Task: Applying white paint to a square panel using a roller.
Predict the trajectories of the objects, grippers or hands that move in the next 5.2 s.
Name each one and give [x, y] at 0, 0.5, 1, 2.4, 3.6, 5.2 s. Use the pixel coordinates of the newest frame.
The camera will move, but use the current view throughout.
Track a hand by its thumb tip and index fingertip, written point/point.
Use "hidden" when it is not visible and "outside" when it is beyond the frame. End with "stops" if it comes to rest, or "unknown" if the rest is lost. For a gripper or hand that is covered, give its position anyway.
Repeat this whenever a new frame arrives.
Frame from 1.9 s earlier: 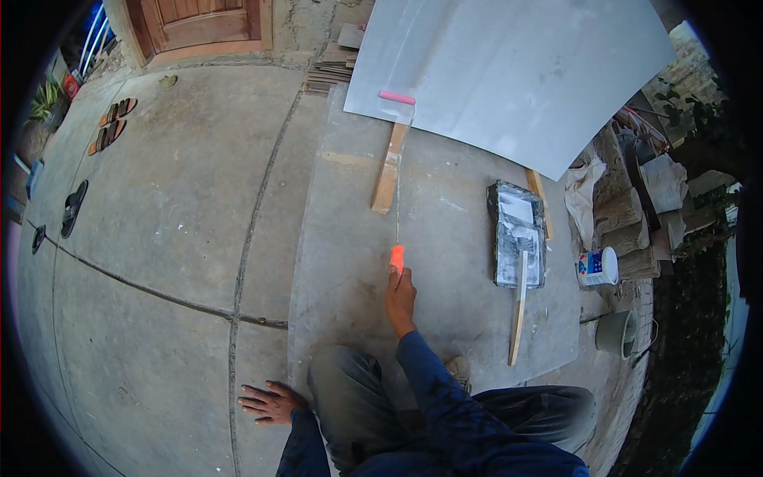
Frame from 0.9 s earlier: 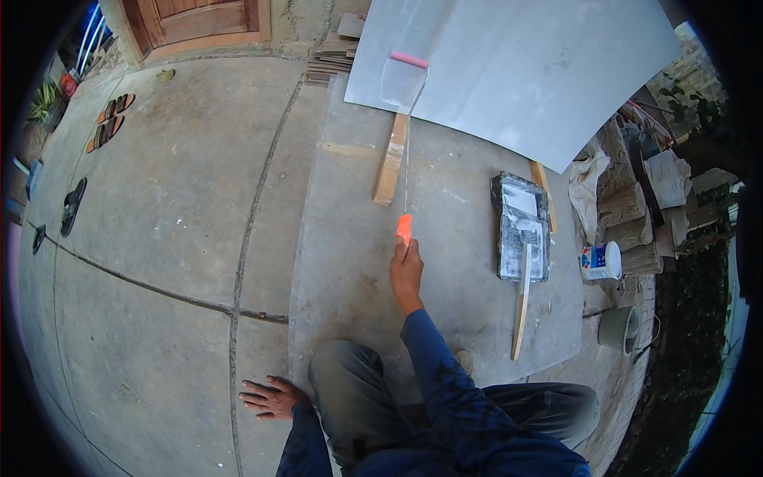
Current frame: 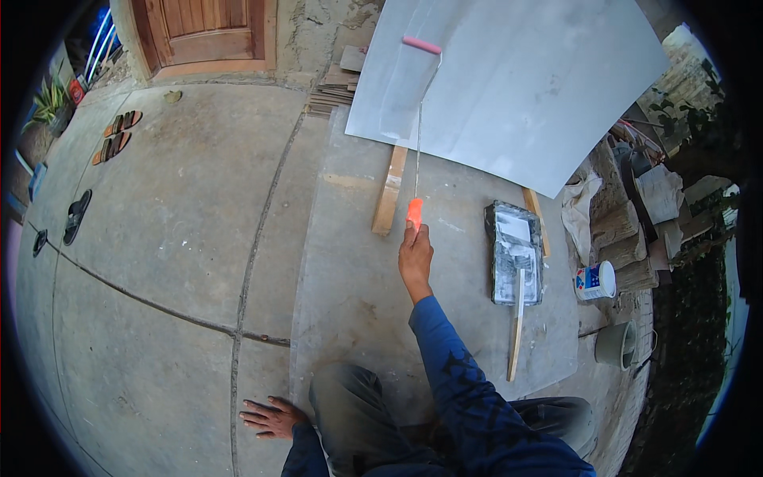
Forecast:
long paint roller with orange handle: [418, 147] [469, 34] outside [396, 176] [436, 132] [422, 197]
right hand: [411, 224]/[413, 233] [461, 103]/[457, 122] outside/[505, 11] [390, 249]/[394, 256] [435, 205]/[435, 219] [422, 272]/[417, 287]

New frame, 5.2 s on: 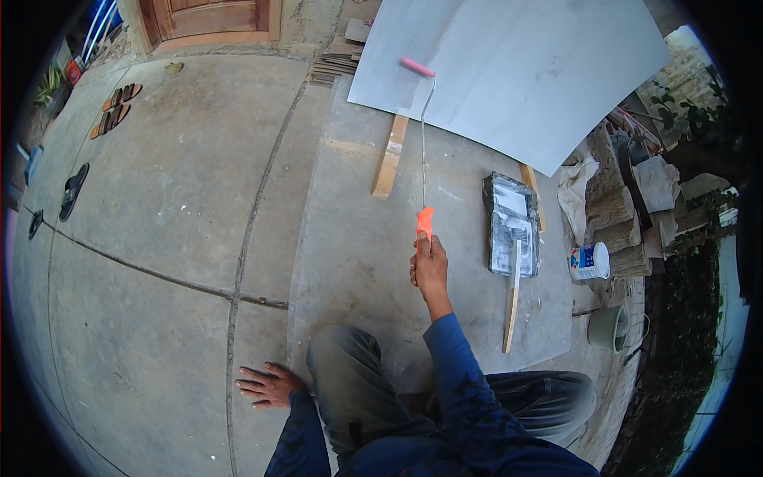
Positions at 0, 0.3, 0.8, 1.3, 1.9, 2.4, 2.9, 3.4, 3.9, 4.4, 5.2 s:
long paint roller with orange handle: [423, 161] [425, 153] [408, 195] [440, 134] [420, 174] [442, 117] [405, 195] [461, 101] [408, 184] [458, 111] [417, 199]
right hand: [422, 234]/[416, 250] [423, 224]/[419, 238] [413, 259]/[412, 269] [439, 200]/[436, 216] [419, 246]/[418, 257] [441, 181]/[437, 197] [410, 258]/[409, 268] [457, 163]/[452, 182] [410, 249]/[411, 258] [463, 180]/[458, 200] [421, 262]/[420, 270]

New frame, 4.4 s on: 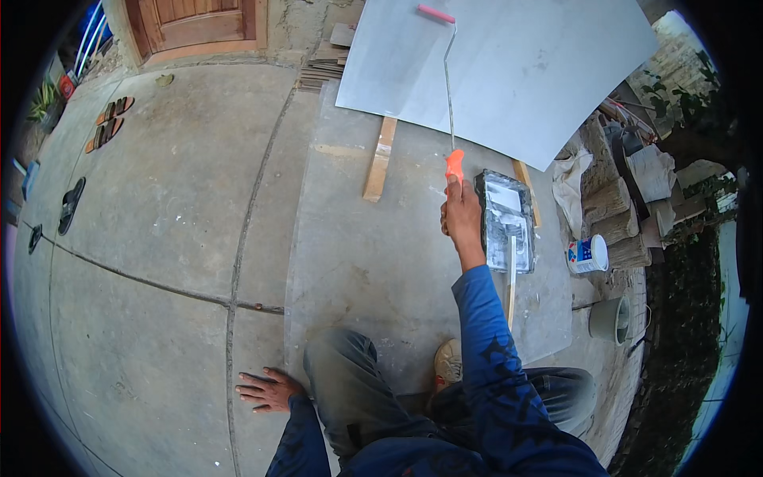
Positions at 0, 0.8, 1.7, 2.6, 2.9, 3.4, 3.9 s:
long paint roller with orange handle: [451, 110] [414, 199] [403, 183] [379, 168] [368, 182] [349, 163] [343, 192]
right hand: [458, 179]/[455, 198] [421, 262]/[421, 270] [405, 247]/[407, 257] [378, 230]/[383, 238] [368, 249]/[373, 259] [341, 231]/[348, 238] [336, 258]/[344, 262]

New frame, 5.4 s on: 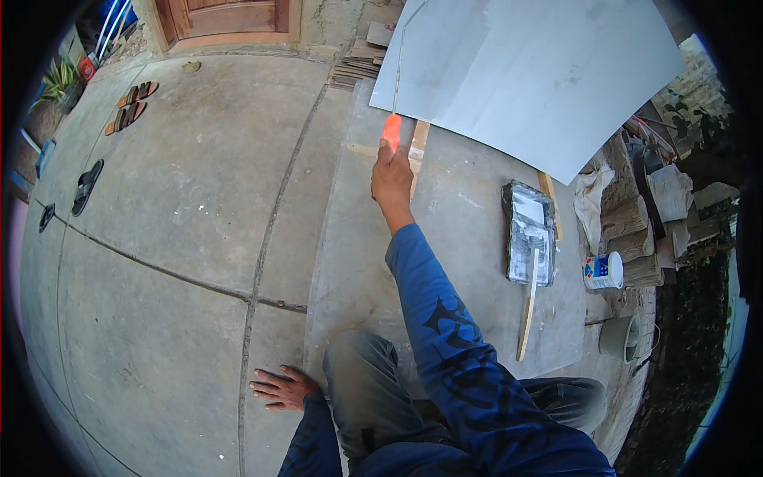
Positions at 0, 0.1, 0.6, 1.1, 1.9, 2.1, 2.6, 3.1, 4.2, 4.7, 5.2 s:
long paint roller with orange handle: [397, 80] [389, 114] [405, 164] [602, 206] [573, 273] [573, 268] [571, 271] [571, 285] [572, 309] [567, 297] [564, 298]
right hand: [379, 144]/[383, 158] [376, 181]/[382, 192] [403, 246]/[404, 257] [617, 280]/[614, 289] [589, 309]/[587, 317] [588, 305]/[587, 312] [584, 309]/[583, 317] [590, 330]/[588, 334] [590, 358]/[589, 359] [580, 344]/[580, 345] [577, 351]/[576, 355]

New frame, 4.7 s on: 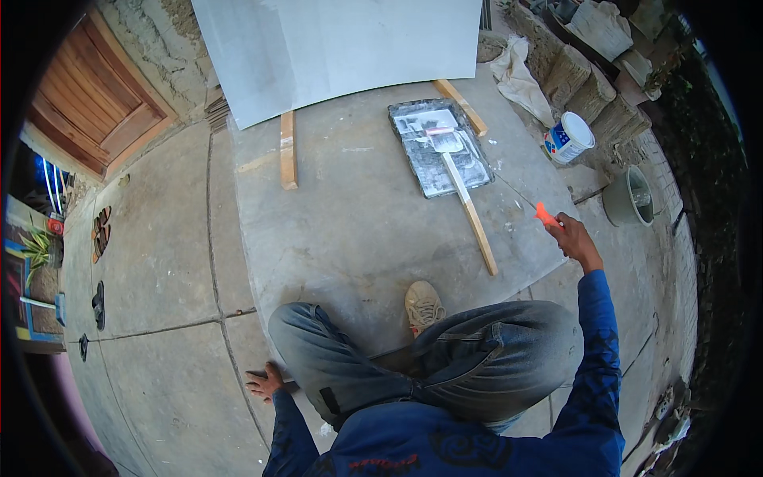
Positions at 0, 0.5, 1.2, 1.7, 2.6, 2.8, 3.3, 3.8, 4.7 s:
long paint roller with orange handle: [505, 182] [504, 186] outside outside outside outside [277, 24] [290, 99] [273, 52]
right hand: [550, 227]/[556, 228] [552, 237]/[557, 242] [410, 39]/[417, 50] outside outside [275, 3]/[286, 17] [301, 75]/[310, 89] [313, 158]/[319, 167] [293, 103]/[304, 117]

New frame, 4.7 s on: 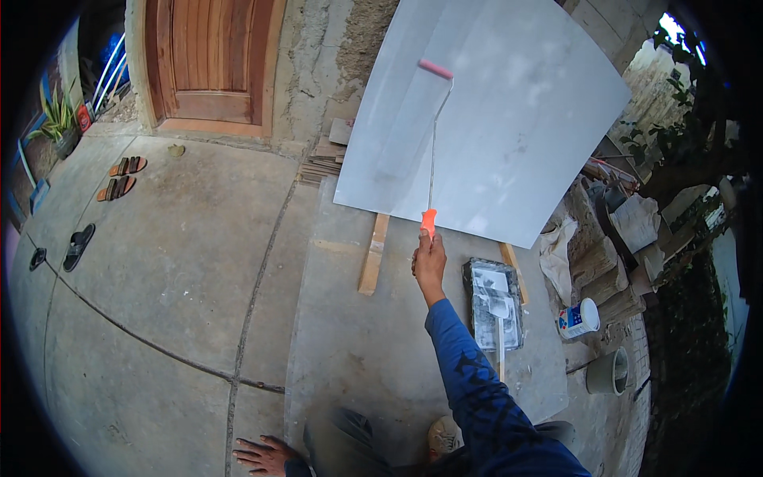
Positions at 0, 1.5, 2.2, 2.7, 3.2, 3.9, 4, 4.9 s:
long paint roller with orange handle: [432, 167] [510, 51] [526, 37] [488, 90] [449, 165] [411, 248] [408, 256] [419, 223]
right hand: [425, 229]/[422, 244] [516, 98]/[508, 117] [531, 71]/[525, 91] [489, 142]/[486, 162] [446, 228]/[444, 241] [410, 312]/[412, 319] [404, 319]/[407, 326] [413, 287]/[414, 295]

